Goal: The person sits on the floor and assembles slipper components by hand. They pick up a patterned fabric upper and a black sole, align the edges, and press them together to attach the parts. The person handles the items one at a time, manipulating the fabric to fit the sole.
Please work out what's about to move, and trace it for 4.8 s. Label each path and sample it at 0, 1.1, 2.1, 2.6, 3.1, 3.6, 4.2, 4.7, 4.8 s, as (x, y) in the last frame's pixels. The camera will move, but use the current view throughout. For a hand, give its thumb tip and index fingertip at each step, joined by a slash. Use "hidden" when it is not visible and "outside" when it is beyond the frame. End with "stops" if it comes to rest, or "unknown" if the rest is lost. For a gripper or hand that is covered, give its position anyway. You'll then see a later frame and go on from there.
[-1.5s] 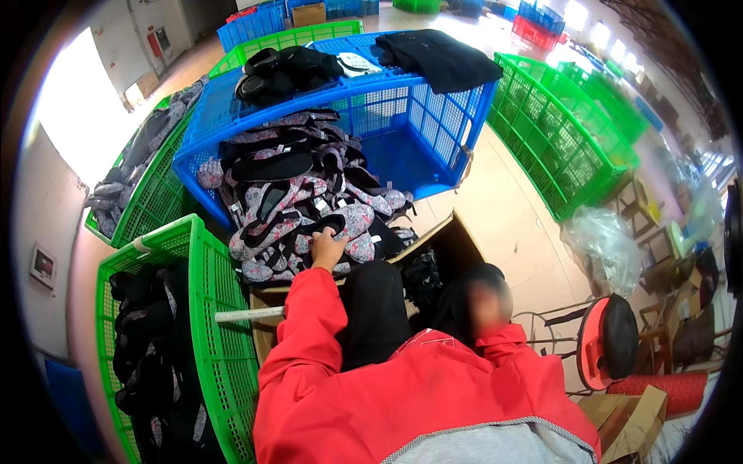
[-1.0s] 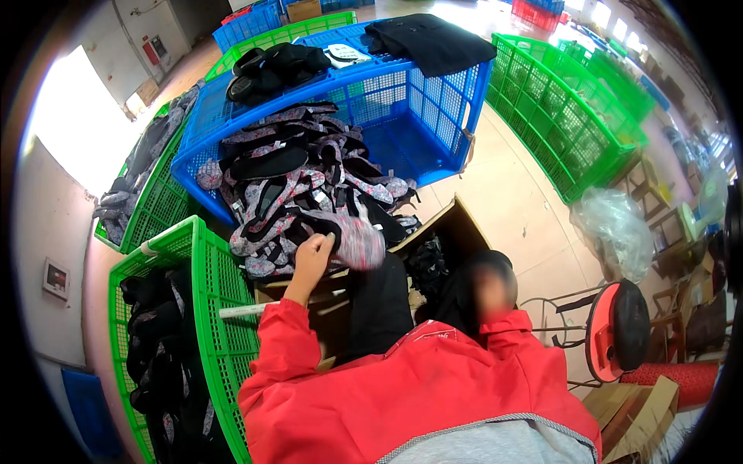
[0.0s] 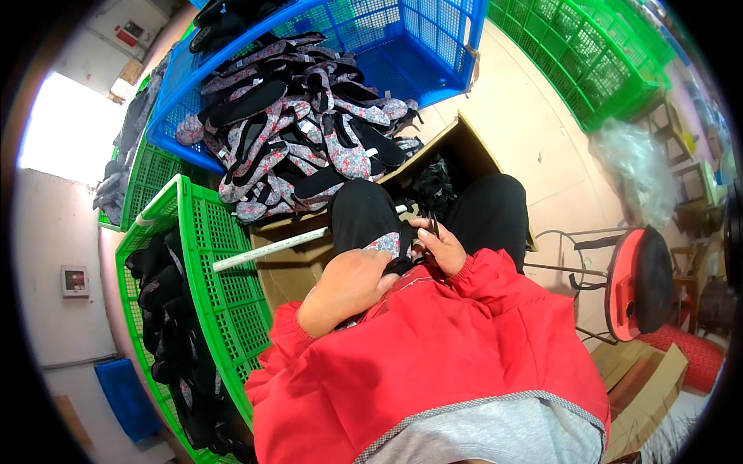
floral fabric slipper with black sole: (378, 252) (337, 282) (326, 287) (329, 289) (323, 289) (336, 280) stops
small dark thread snips: (433, 226) (438, 226) (409, 235) (425, 246) (427, 245) (438, 224) (455, 218) (436, 226) (439, 222)
left hand: (394, 280)/(385, 264) (389, 257)/(387, 254) (381, 248)/(381, 233) (395, 270)/(391, 261) (378, 241)/(378, 241) (386, 226)/(385, 211) (398, 239)/(398, 239) stops
right hand: (420, 231)/(411, 223) (424, 233)/(415, 225) (404, 268)/(398, 250) (409, 259)/(401, 244) (410, 258)/(402, 242) (428, 230)/(421, 233) (431, 222)/(430, 225) (417, 235)/(420, 235) (417, 231)/(422, 231)

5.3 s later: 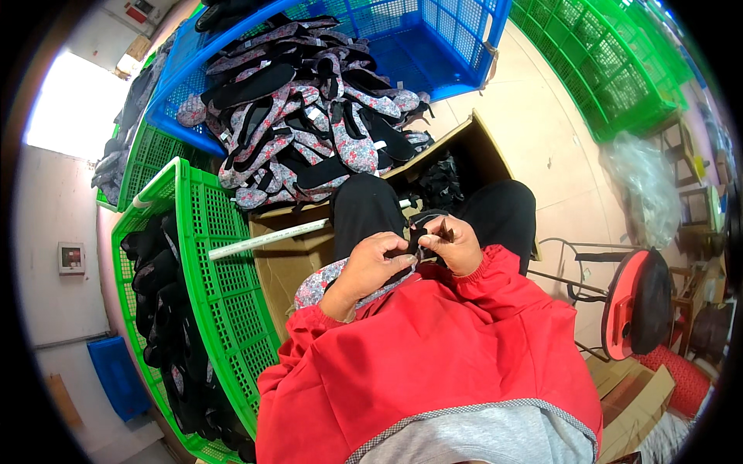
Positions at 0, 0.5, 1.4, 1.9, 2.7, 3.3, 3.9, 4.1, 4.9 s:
floral fabric slipper with black sole: (334, 278) (372, 282) (344, 280) (342, 281) (342, 280) (343, 278) (343, 278) (343, 279) (368, 277)
small dark thread snips: (445, 233) (429, 237) (428, 262) (423, 256) (422, 254) (423, 253) (422, 251) (421, 250) (427, 263)
left hand: (410, 260)/(406, 253) (403, 247)/(399, 247) (416, 238)/(412, 239) (418, 237)/(415, 237) (419, 236)/(416, 236) (420, 235)/(417, 234) (420, 234)/(417, 234) (420, 231)/(417, 231) (389, 236)/(391, 223)
right hand: (420, 239)/(424, 237) (414, 246)/(408, 240) (435, 260)/(429, 260) (428, 254)/(430, 258) (425, 255)/(429, 256) (425, 252)/(429, 254) (425, 252)/(430, 254) (426, 253)/(431, 254) (430, 261)/(431, 263)

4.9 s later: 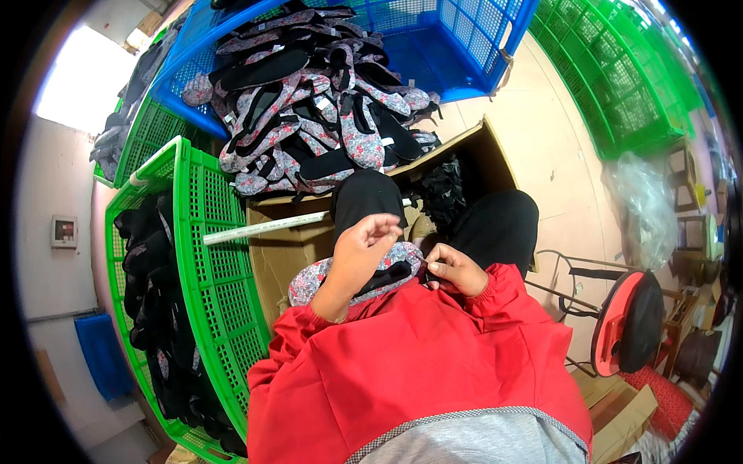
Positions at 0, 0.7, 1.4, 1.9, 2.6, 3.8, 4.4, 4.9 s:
floral fabric slipper with black sole: (367, 276) (339, 278) (343, 274) (357, 274) (364, 243) (371, 251) (377, 250) (370, 239)
small dark thread snips: (427, 266) (430, 243) (449, 221) (434, 227) (406, 186) (389, 221) (396, 220) (400, 212)
left hand: (392, 236)/(394, 223) (398, 274)/(401, 267) (393, 275)/(397, 272) (379, 262)/(380, 255) (351, 211)/(351, 187) (356, 210)/(367, 192) (363, 209)/(374, 190) (363, 193)/(363, 181)
right hand: (430, 264)/(431, 267) (414, 250)/(413, 243) (432, 223)/(432, 225) (418, 234)/(415, 242) (369, 241)/(382, 176) (386, 233)/(387, 212) (392, 224)/(391, 213) (400, 215)/(395, 209)

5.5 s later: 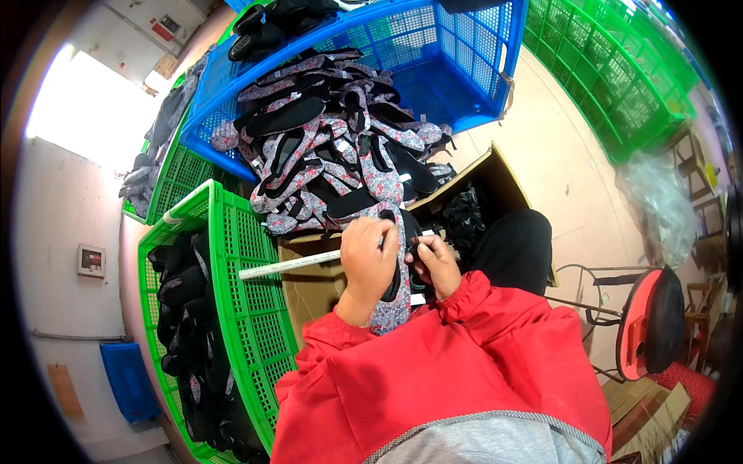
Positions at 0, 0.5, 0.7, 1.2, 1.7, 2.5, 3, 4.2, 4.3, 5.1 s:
floral fabric slipper with black sole: (394, 270) (395, 265) (384, 266) (402, 269) (399, 264) (408, 266) (416, 264) (419, 320) (419, 318) (376, 288)
small dark thread snips: (418, 242) (419, 252) (428, 246) (418, 216) (428, 221) (421, 221) (430, 216) (419, 280) (418, 278) (448, 253)
left hand: (394, 230)/(391, 231) (393, 198)/(397, 188) (376, 234)/(361, 200) (390, 233)/(376, 205) (386, 225)/(386, 204) (393, 230)/(393, 207) (404, 235)/(405, 213) (391, 305)/(423, 298) (392, 302)/(425, 294) (422, 261)/(413, 275)
right hand: (420, 244)/(414, 241) (417, 254)/(417, 246) (411, 252)/(417, 241) (405, 230)/(411, 199) (408, 238)/(430, 202) (414, 239)/(420, 201) (432, 232)/(420, 209) (409, 291)/(403, 297) (408, 288)/(404, 296) (429, 256)/(434, 242)

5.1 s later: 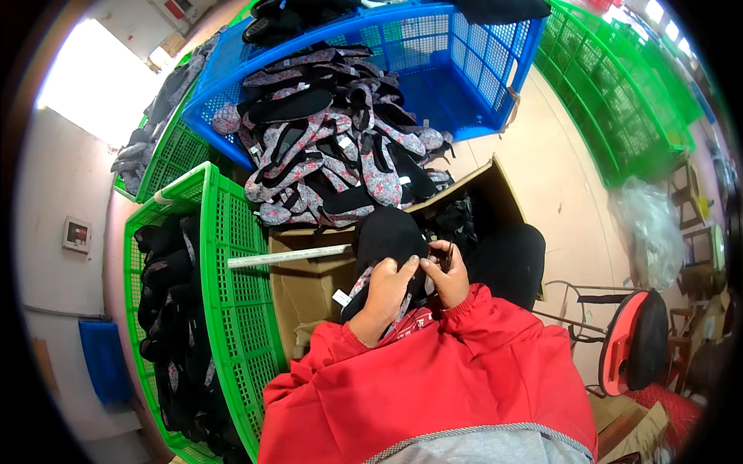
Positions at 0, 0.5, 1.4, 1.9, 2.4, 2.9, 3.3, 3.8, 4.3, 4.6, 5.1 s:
floral fabric slipper with black sole: (369, 288) (366, 289) (366, 289) (366, 293) (366, 294) (366, 293) (366, 292) (361, 301) (392, 306) stops
small dark thread snips: (445, 259) (433, 269) (434, 269) (438, 270) (428, 274) (427, 272) (432, 269) (435, 269) (428, 277) (423, 279) (419, 279)
left hand: (417, 265)/(407, 278) (390, 250)/(410, 248) (395, 252)/(405, 255) (407, 267)/(410, 260) (409, 267)/(411, 262) (408, 266)/(411, 262) (408, 267)/(412, 262) (412, 274)/(408, 255) (407, 267)/(406, 261) (403, 262)/(397, 261) (402, 259)/(397, 260)
right hand: (425, 260)/(431, 247) (413, 271)/(428, 257) (420, 270)/(425, 267) (435, 273)/(436, 261) (426, 282)/(431, 265) (426, 279)/(431, 264) (429, 275)/(432, 260) (433, 275)/(433, 261) (430, 282)/(425, 271) (430, 292)/(421, 282) (419, 285)/(415, 276)

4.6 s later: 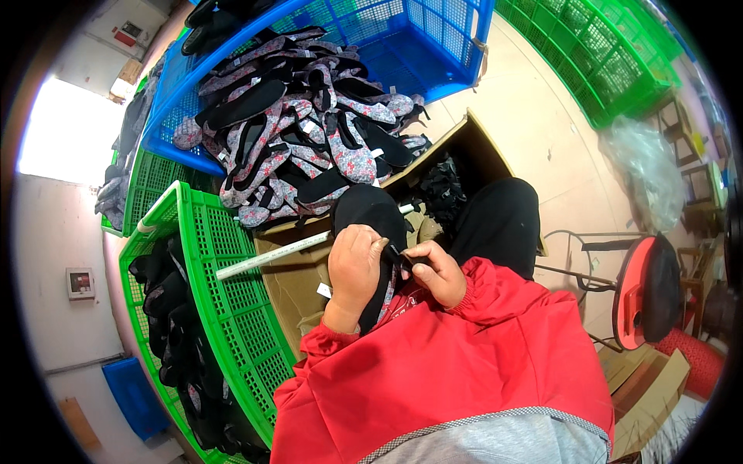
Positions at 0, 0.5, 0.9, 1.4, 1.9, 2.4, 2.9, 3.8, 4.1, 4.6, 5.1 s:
left hand: (383, 241)/(377, 242) (382, 238)/(377, 241) (383, 240)/(379, 243) (385, 239)/(381, 244) (385, 241)/(382, 242) (372, 221)/(370, 227) (424, 158)/(427, 151) (355, 254)/(349, 240) (357, 255)/(348, 248) (372, 266)/(370, 257) (375, 256)/(371, 257)
right hand: (417, 269)/(406, 259) (405, 262)/(400, 254) (401, 264)/(400, 252) (400, 261)/(400, 249) (402, 258)/(399, 249) (404, 260)/(401, 250) (403, 263)/(401, 249) (412, 255)/(407, 244) stops

